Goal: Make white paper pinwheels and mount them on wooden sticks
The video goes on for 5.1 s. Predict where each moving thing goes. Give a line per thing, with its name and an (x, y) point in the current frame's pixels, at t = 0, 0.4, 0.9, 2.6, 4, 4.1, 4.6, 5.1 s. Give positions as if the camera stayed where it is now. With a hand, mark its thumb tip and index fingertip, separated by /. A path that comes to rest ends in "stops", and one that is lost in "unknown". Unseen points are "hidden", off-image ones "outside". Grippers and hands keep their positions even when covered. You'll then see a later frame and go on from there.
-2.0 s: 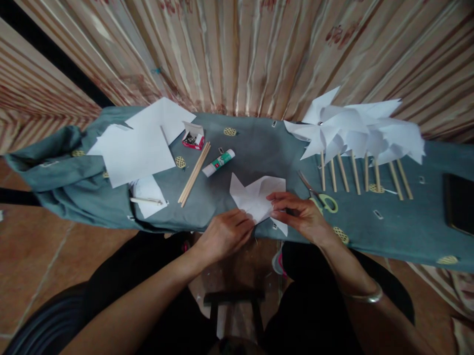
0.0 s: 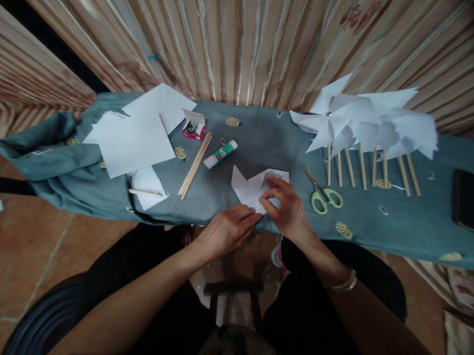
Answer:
right hand: (262, 198)/(261, 200) (261, 198)/(262, 198) (262, 198)/(262, 198) (265, 207)/(252, 198) (287, 189)/(285, 179) (285, 195)/(283, 187) (288, 200)/(283, 189) (281, 208)/(277, 206)

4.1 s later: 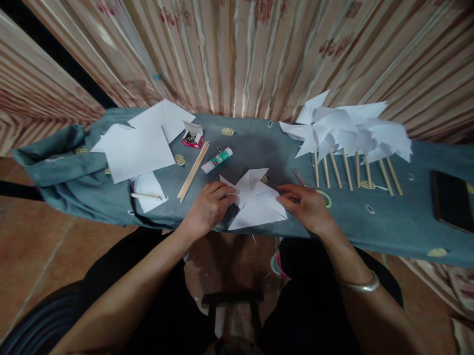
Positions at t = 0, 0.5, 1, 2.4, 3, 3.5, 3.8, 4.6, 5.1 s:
left hand: (232, 203)/(238, 201) (249, 227)/(253, 223) (246, 227)/(250, 223) (250, 231)/(259, 224) (250, 231)/(259, 223) (251, 231)/(258, 225) (251, 231)/(258, 226) (251, 233)/(256, 217) (251, 229)/(255, 213)
right hand: (277, 196)/(275, 189) (280, 201)/(275, 191) (272, 208)/(269, 206) (261, 205)/(259, 208) (261, 205)/(259, 209) (261, 205)/(250, 203) (262, 207)/(249, 205) (266, 208)/(249, 201) (262, 210)/(248, 199)

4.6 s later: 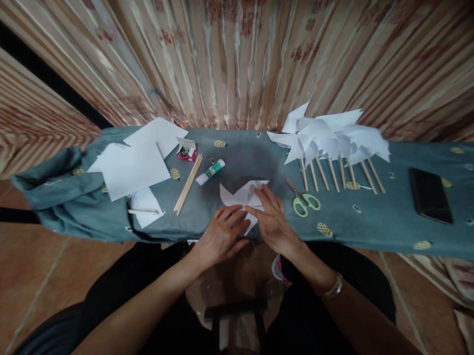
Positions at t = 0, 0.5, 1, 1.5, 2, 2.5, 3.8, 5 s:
white paper pinwheel: (246, 201) (246, 201) (242, 205) (244, 202) (245, 202) (245, 202) (246, 202) (233, 201)
left hand: (247, 240)/(251, 225) (247, 237)/(250, 221) (231, 217)/(238, 206) (243, 225)/(250, 214) (245, 226)/(249, 215) (245, 226)/(251, 215) (245, 224)/(250, 215) (235, 199)/(238, 204)
right hand: (260, 215)/(244, 210) (257, 217)/(243, 208) (250, 229)/(243, 209) (254, 222)/(243, 208) (255, 220)/(244, 209) (256, 219)/(245, 208) (256, 226)/(245, 210) (251, 212)/(237, 201)

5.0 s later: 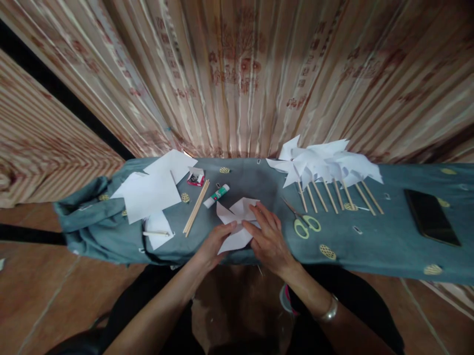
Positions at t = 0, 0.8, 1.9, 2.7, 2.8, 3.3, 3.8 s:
white paper pinwheel: (238, 223) (231, 212) (242, 221) (239, 223) (239, 223) (228, 221) (126, 191)
left hand: (240, 222)/(243, 226) (238, 216)/(239, 213) (245, 228)/(245, 222) (241, 229)/(239, 225) (240, 228)/(238, 223) (229, 225)/(231, 219) (125, 195)/(118, 188)
right hand: (255, 234)/(242, 224) (243, 240)/(237, 215) (246, 227)/(249, 210) (243, 227)/(244, 210) (243, 227)/(243, 211) (245, 220)/(243, 211) (216, 215)/(217, 218)

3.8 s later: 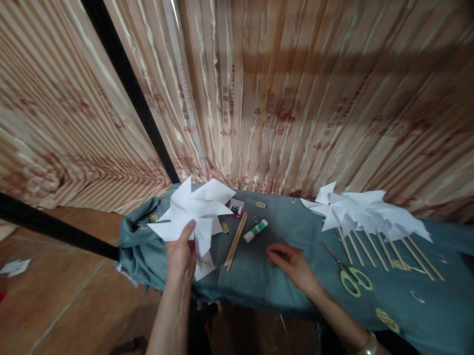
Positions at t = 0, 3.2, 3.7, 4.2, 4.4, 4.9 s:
white paper pinwheel: (193, 216) (216, 218) (218, 218) (218, 217) (226, 218) (261, 225)
left hand: (193, 221)/(186, 213) (217, 223)/(210, 216) (218, 223)/(210, 214) (220, 222)/(213, 215) (229, 223)/(223, 219) (263, 227)/(255, 222)

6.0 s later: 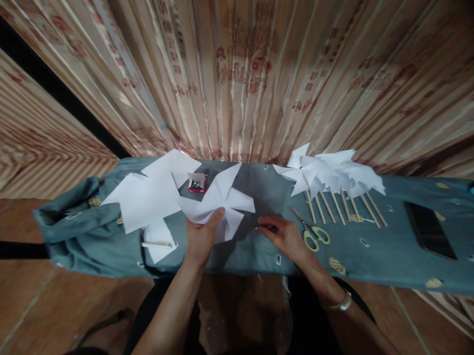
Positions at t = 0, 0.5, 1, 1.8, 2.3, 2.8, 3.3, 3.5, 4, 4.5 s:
white paper pinwheel: (220, 205) (220, 205) (222, 205) (228, 209) (240, 212) (240, 216) stops
small metal thumbtack: (257, 228) (259, 228) (261, 227) (268, 218) (258, 220) (247, 222) stops
left hand: (223, 207)/(217, 200) (223, 208)/(216, 202) (224, 208)/(217, 200) (231, 212)/(225, 204) (244, 218)/(241, 214) (246, 220)/(241, 217) (248, 221)/(243, 218) (248, 222)/(243, 218) stops
right hand: (260, 227)/(258, 225) (258, 226)/(255, 229) (268, 225)/(264, 227) (269, 220)/(266, 219) (254, 226)/(247, 228) (252, 226)/(251, 227) (252, 226)/(253, 226) (253, 225)/(254, 226) (253, 227)/(253, 227) (251, 228)/(253, 226)

